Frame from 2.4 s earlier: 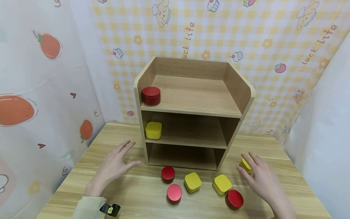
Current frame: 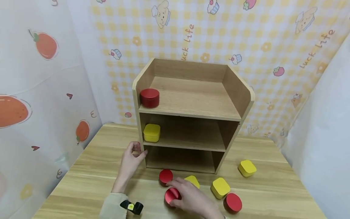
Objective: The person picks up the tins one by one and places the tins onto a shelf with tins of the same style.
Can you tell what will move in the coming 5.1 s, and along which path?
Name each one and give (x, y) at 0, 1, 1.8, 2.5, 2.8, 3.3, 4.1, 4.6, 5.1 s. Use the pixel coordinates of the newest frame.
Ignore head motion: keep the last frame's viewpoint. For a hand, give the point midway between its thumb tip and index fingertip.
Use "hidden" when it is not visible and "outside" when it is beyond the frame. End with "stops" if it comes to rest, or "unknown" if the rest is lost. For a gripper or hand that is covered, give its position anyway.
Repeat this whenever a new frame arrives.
round red tin: (172, 196) (172, 198) (173, 193) (183, 185) (190, 176) (191, 154) (181, 106) (184, 92) (178, 100)
right hand: (164, 197) (166, 202) (167, 195) (176, 187) (184, 177) (186, 156) (175, 106) (177, 92) (171, 98)

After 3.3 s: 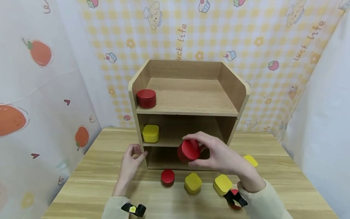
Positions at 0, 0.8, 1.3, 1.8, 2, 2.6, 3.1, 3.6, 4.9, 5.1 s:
round red tin: (189, 151) (176, 104) (179, 90) (174, 98) stops
right hand: (184, 154) (170, 104) (172, 90) (167, 97) (166, 97) (166, 98) (165, 95) (167, 87) (208, 144) (213, 160)

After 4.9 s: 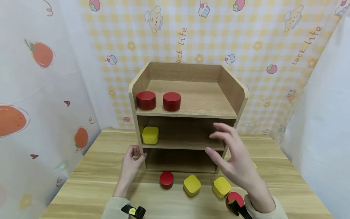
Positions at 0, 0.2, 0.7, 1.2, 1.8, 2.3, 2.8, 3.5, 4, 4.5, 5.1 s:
round red tin: (235, 201) (235, 201) (235, 201) (235, 201) (235, 201) (235, 201) (235, 201) (235, 196) (231, 182) (223, 165) (213, 145)
right hand: (207, 146) (212, 161) (221, 180) (230, 195) (232, 203) (232, 206) (232, 205) (232, 201) (228, 187) (219, 169) (209, 147)

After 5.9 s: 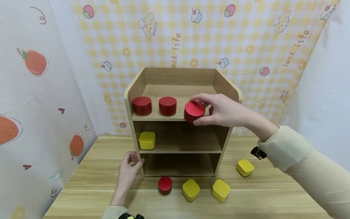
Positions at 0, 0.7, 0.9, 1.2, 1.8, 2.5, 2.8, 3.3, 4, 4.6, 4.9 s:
round red tin: (194, 113) (190, 107) stops
right hand: (190, 113) (185, 106) (186, 107) (187, 107) (187, 106) (179, 105) (178, 123) (189, 146) (173, 166) (157, 180) (157, 182)

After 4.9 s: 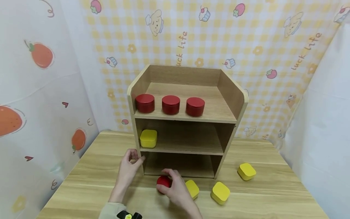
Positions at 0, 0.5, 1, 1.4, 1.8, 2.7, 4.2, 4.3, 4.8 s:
round red tin: (164, 184) (161, 186) (161, 184) (161, 181) (162, 178) (175, 168) (208, 144) (211, 141) (223, 124)
right hand: (156, 181) (155, 187) (156, 186) (155, 183) (155, 180) (168, 170) (202, 144) (206, 141) (219, 121)

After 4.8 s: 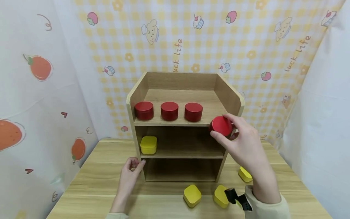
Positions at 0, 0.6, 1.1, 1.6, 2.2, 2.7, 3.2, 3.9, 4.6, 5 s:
round red tin: (221, 127) (217, 115) stops
right hand: (217, 125) (212, 113) (215, 108) (215, 108) (217, 114) (216, 143) (213, 162) (192, 176) (187, 191) (185, 198)

